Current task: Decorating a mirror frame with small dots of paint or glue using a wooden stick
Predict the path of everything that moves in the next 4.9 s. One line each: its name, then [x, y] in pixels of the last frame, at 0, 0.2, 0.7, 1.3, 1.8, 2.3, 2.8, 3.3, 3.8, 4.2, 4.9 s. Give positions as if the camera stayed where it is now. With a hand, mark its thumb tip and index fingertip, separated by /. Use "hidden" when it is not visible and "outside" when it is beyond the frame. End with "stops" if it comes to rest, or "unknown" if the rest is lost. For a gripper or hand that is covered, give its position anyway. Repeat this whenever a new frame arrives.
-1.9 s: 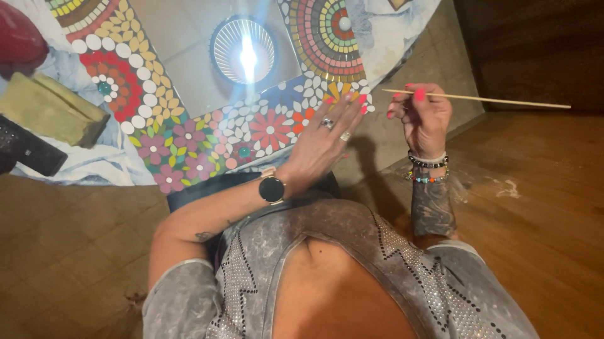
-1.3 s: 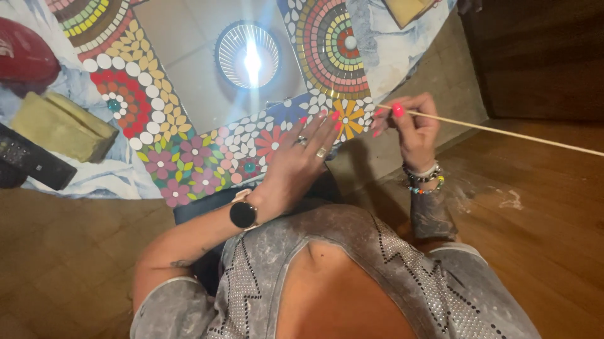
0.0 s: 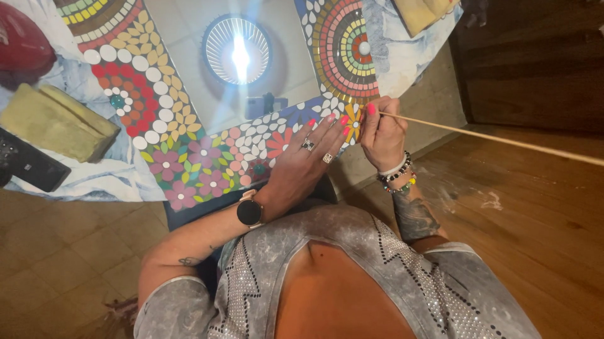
long thin wooden stick: [486, 137] [486, 140] [486, 129] [486, 92] [472, 121] [485, 125] [495, 120] [497, 122] [501, 65] [398, 13] outside
mirror with colorful mosaic frame: [231, 49] [231, 49] [231, 49] [231, 49] [231, 49] [231, 49] [231, 49] [231, 49] [231, 49] [241, 36] [222, 24]
left hand: [325, 151]/[347, 127] [325, 153]/[348, 128] [323, 165]/[347, 130] [357, 169]/[362, 111] [303, 157]/[303, 96] [323, 122]/[318, 57] [331, 88]/[340, 23] [349, 117]/[329, 56] [340, 154]/[351, 117] [288, 214]/[299, 190] [290, 167]/[299, 145]
right hand: [370, 105]/[367, 111] [371, 104]/[368, 111] [369, 106]/[367, 114] [403, 94]/[391, 99] [379, 105]/[371, 106] [389, 99]/[385, 95] [401, 91]/[398, 86] [404, 90]/[397, 86] [414, 93]/[389, 97] [373, 110]/[393, 125] outside

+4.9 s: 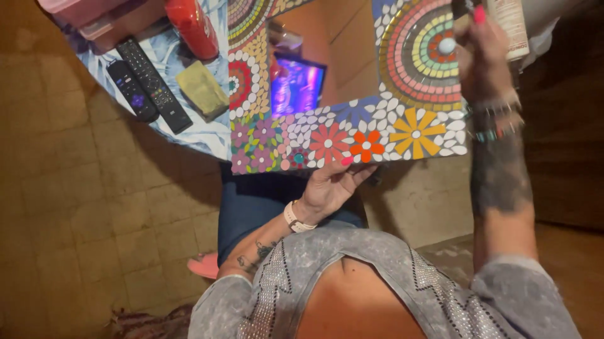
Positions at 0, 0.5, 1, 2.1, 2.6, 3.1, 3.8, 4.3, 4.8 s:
long thin wooden stick: [469, 9] [554, 34] [516, 160] hidden [421, 139] [415, 131] [412, 129] [408, 131] [401, 134]
mirror with colorful mosaic frame: [323, 55] [347, 69] [342, 104] [323, 92] stops
left hand: [345, 166]/[357, 148] [310, 194]/[324, 161] [233, 157]/[255, 127] [244, 88]/[215, 95] [334, 200]/[315, 164] [307, 197]/[314, 170] [260, 203]/[249, 167] [271, 198]/[257, 172] [252, 212]/[244, 194]
right hand: [473, 27]/[468, 36] [472, 82]/[483, 57] [397, 201]/[431, 207] [351, 201]/[355, 208] [367, 147]/[345, 166] [372, 141]/[352, 157] [364, 142]/[348, 159] stops

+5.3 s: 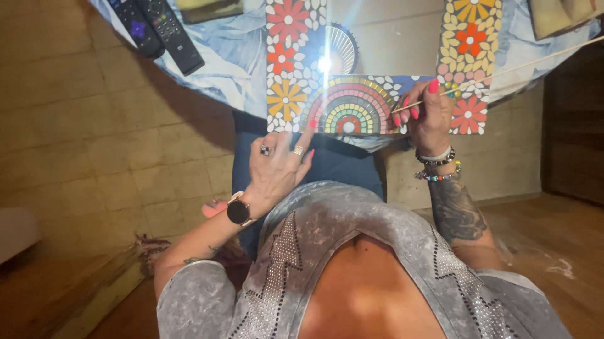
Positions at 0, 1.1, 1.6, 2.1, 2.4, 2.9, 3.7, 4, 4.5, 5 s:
long thin wooden stick: [495, 75] [540, 68] [549, 76] [526, 81] [521, 86] [447, 188] [428, 189] [424, 184] [511, 174] [505, 62]
left hand: [312, 149]/[314, 123] [347, 107]/[382, 97] [349, 89]/[378, 98] [328, 117]/[376, 107] [339, 123]/[369, 127] [365, 143]/[396, 125] [355, 158]/[384, 122] [349, 161]/[384, 123] [377, 155]/[407, 104] [381, 145]/[413, 99]
right hand: [436, 84]/[406, 106] [509, 68]/[481, 91] [512, 76]/[484, 97] [500, 79]/[475, 95] [494, 84]/[468, 99] [426, 135]/[417, 114] [401, 149]/[404, 140] [400, 150]/[406, 142] [450, 105]/[432, 89] [429, 82]/[435, 90]

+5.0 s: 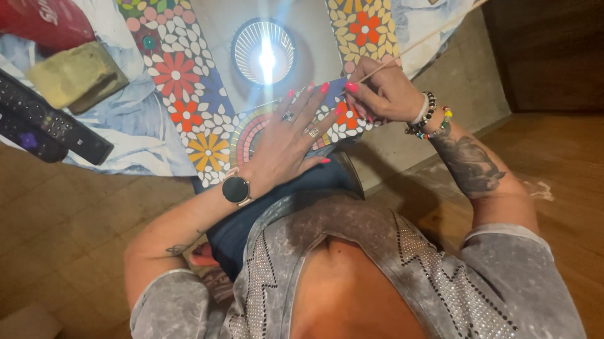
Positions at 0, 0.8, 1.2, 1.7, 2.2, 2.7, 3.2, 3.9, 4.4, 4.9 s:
long thin wooden stick: [415, 45] [411, 47] [411, 48] [417, 49] [421, 52] [410, 51] [429, 51] [411, 42] [482, 81] [491, 100]
left hand: [325, 160]/[338, 110] [317, 152]/[338, 109] [316, 153]/[338, 111] [315, 155]/[340, 112] [315, 155]/[340, 114] [315, 156]/[340, 115] [316, 157]/[341, 114] [339, 160]/[340, 100] [330, 178]/[331, 156] [329, 158]/[324, 108]
right hand: [349, 87]/[359, 91] [349, 95]/[353, 101] [350, 95]/[353, 101] [347, 98]/[351, 105] [347, 103]/[351, 105] [347, 102]/[353, 105] [350, 100]/[356, 105] [369, 69]/[376, 74] [381, 92]/[377, 91] [409, 95]/[405, 92]

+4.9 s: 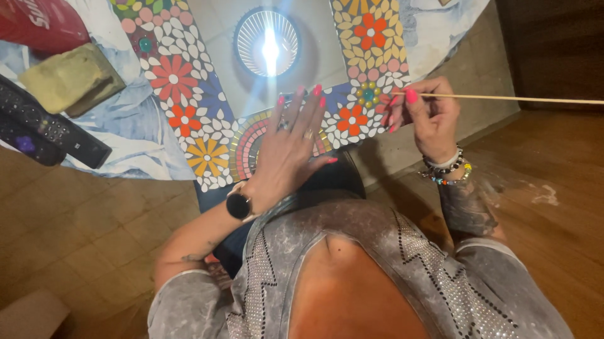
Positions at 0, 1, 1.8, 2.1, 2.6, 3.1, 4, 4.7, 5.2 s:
long thin wooden stick: [495, 98] [519, 98] [528, 104] [527, 104] [531, 107] [523, 107] [533, 151] [526, 171] [526, 170]
left hand: [330, 155]/[326, 104] [367, 142]/[355, 90] [368, 146]/[358, 87] [377, 126]/[368, 77] [380, 159]/[390, 152] [382, 152]/[398, 98] [382, 137]/[403, 109] [384, 127]/[405, 108] [378, 124]/[408, 108]
right hand: [412, 92]/[408, 88] [424, 93]/[421, 91] [437, 94]/[432, 92] [433, 97]/[436, 95] [442, 94]/[438, 93] [442, 96]/[438, 98] [413, 113]/[419, 117] stops

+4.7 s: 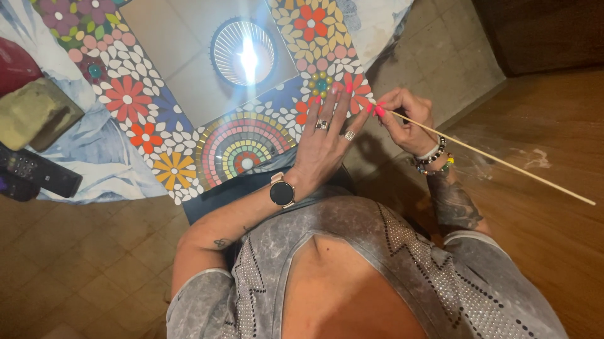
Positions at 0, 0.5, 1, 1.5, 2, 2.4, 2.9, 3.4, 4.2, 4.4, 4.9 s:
long thin wooden stick: [486, 154] [486, 154] [486, 156] [495, 147] [363, 22] outside outside outside [438, 2] [435, 7] [434, 15]
left hand: [353, 124]/[368, 103] [346, 122]/[370, 103] [348, 122]/[370, 104] [361, 131]/[367, 96] [361, 198]/[373, 173] [269, 193]/[268, 144] [116, 204]/[183, 121] [259, 132]/[258, 91] [298, 66]/outside [300, 66]/outside [298, 66]/outside
right hand: [378, 108]/[384, 113] [377, 108]/[384, 112] [379, 109]/[385, 113] [384, 100]/[391, 104] [386, 63]/[405, 70] [353, 61]/[394, 40] [238, 155]/[219, 110] [405, 67]/[422, 67] outside outside [321, 0]/[323, 4]

